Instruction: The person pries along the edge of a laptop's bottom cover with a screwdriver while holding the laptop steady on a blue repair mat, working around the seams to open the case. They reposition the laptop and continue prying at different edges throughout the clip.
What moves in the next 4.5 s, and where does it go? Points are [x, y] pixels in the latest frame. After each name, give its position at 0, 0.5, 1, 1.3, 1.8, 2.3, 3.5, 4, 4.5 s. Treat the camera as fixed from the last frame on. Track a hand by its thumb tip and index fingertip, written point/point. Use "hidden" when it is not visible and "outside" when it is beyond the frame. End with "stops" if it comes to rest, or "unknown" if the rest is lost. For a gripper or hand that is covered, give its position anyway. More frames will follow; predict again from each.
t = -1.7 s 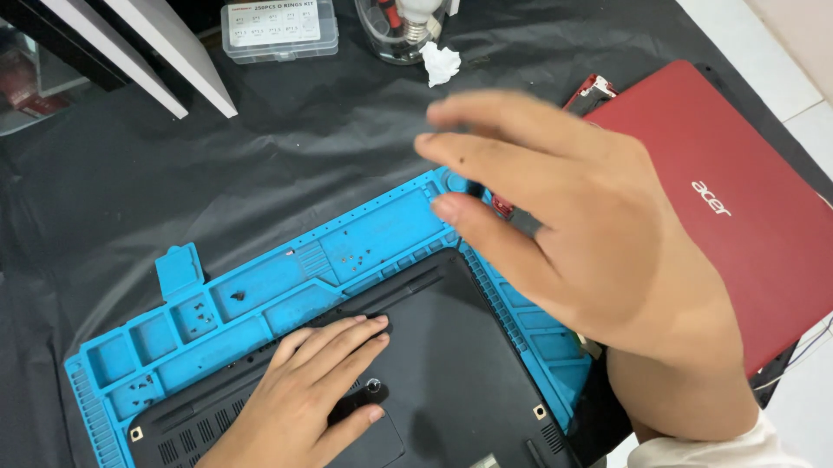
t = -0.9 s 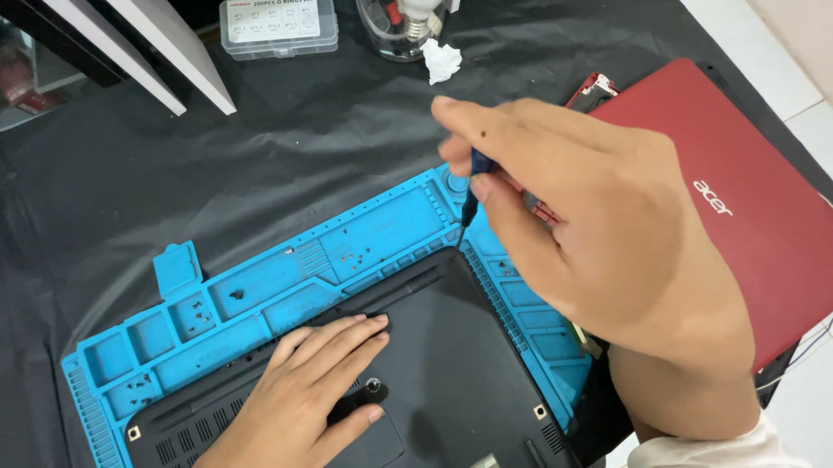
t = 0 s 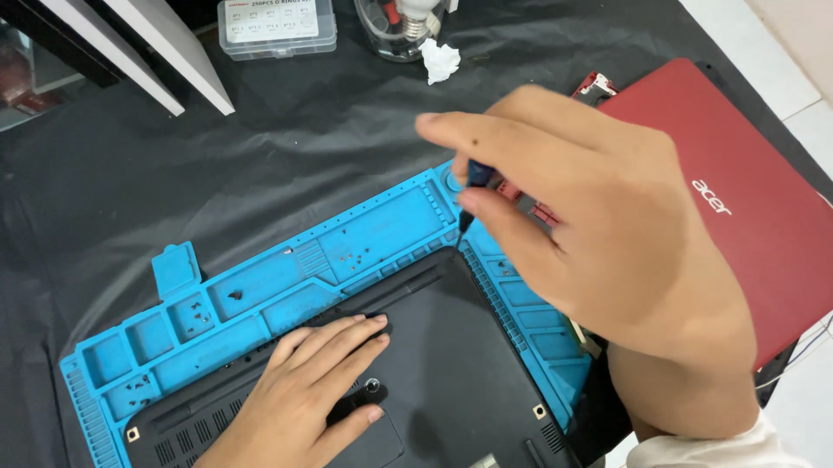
black precision screwdriver with blue cap: [469, 208] [471, 205] [487, 207] [470, 213] [470, 206] [457, 221] [478, 210] [515, 198] [531, 166]
left hand: [376, 416]/[380, 341] [378, 415]/[381, 343] [376, 412]/[381, 345] [374, 413]/[380, 345] [374, 416]/[381, 347] [373, 409]/[381, 344] [374, 408]/[383, 344] [371, 406]/[379, 342] [384, 358]/[375, 306]
right hand: [474, 194]/[437, 142] [471, 195]/[446, 113] [507, 189]/[462, 129] [489, 193]/[446, 153] [459, 215]/[438, 197] [444, 232]/[421, 177] [473, 206]/[509, 126] [524, 170]/[613, 77] [562, 109]/[657, 22]

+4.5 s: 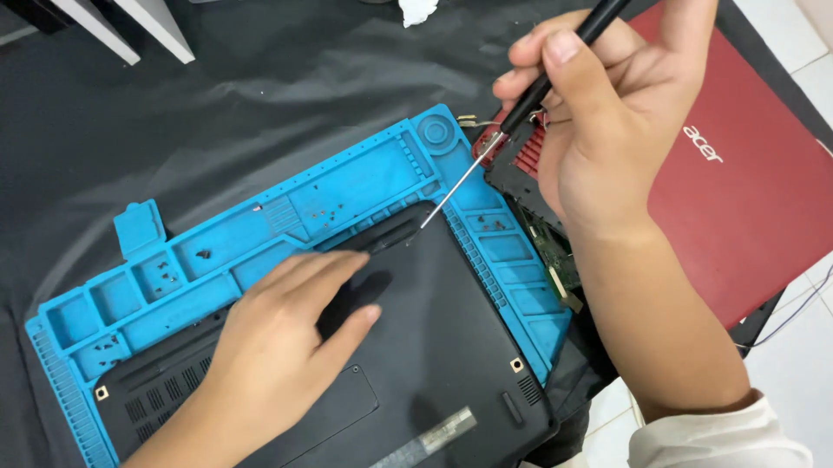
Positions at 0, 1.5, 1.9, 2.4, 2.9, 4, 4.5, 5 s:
black precision screwdriver with blue cap: [527, 104] [549, 105] [601, 90] [533, 101] [262, 217] [109, 305] hidden hidden
left hand: [368, 311]/[358, 258] [453, 244]/[452, 235] [492, 241]/[493, 232] [398, 356]/[401, 290] [344, 445]/[334, 355] [354, 442]/[335, 353] [359, 440]/[340, 349] [363, 440]/[341, 343]
right hand: [565, 32]/outside [597, 26]/[615, 33] [682, 7]/[661, 48] [572, 26]/[563, 44] [267, 193]/[259, 104] [166, 329]/[61, 264] [132, 327]/[102, 313] [114, 343]/[43, 340]

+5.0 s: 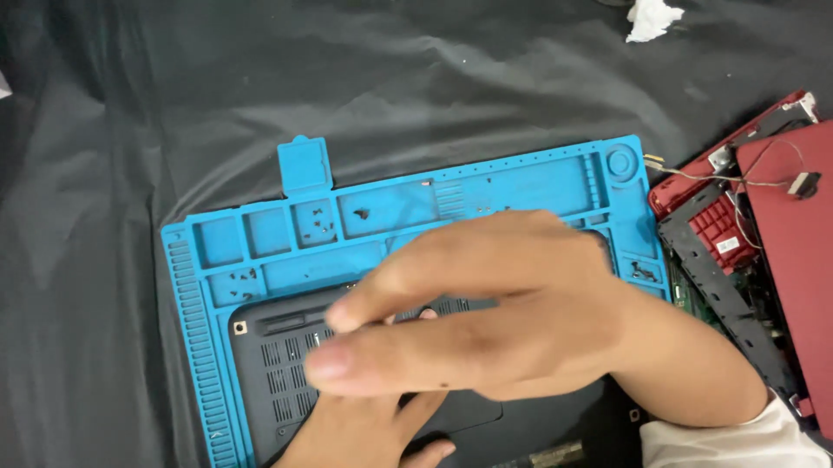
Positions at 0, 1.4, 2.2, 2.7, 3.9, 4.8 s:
black precision screwdriver with blue cap: hidden [363, 324] [362, 330] [387, 300] [485, 250] [691, 246]
left hand: [441, 452]/[451, 354] [451, 449]/[449, 360] [450, 451]/[449, 359] [452, 449]/[453, 356] [373, 350]/[334, 286] [441, 339]/[455, 326]
right hand: [374, 368]/[349, 372] [389, 328]/[372, 296] [366, 355]/[367, 343] [391, 315]/[366, 285] [544, 214]/[602, 99] [814, 217]/outside

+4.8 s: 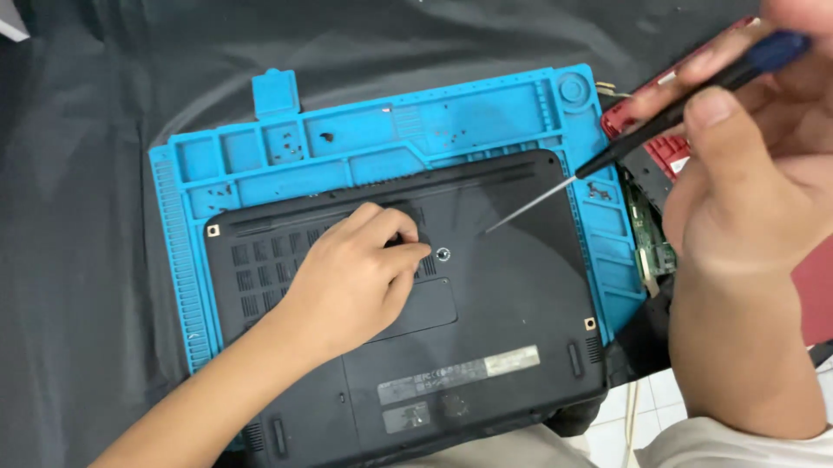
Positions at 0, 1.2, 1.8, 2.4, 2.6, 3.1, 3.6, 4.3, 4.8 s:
black precision screwdriver with blue cap: [625, 147] [713, 320] [688, 350] [694, 245] [672, 151] [575, 103] [562, 134] [563, 103] [569, 123]
left hand: [409, 270]/[422, 257] [573, 243]/[572, 234] [599, 239]/[604, 187] [498, 334]/[512, 259] [500, 337]/[509, 262] [489, 332]/[497, 255] stops
right hand: [726, 96]/[782, 25] [792, 337]/[824, 331] [761, 358]/[785, 347] [786, 244]/[802, 233] [761, 147]/[792, 114] [630, 76]/[663, 8] [578, 121]/[608, 40] [577, 104]/[583, 6] [582, 121]/[603, 49]

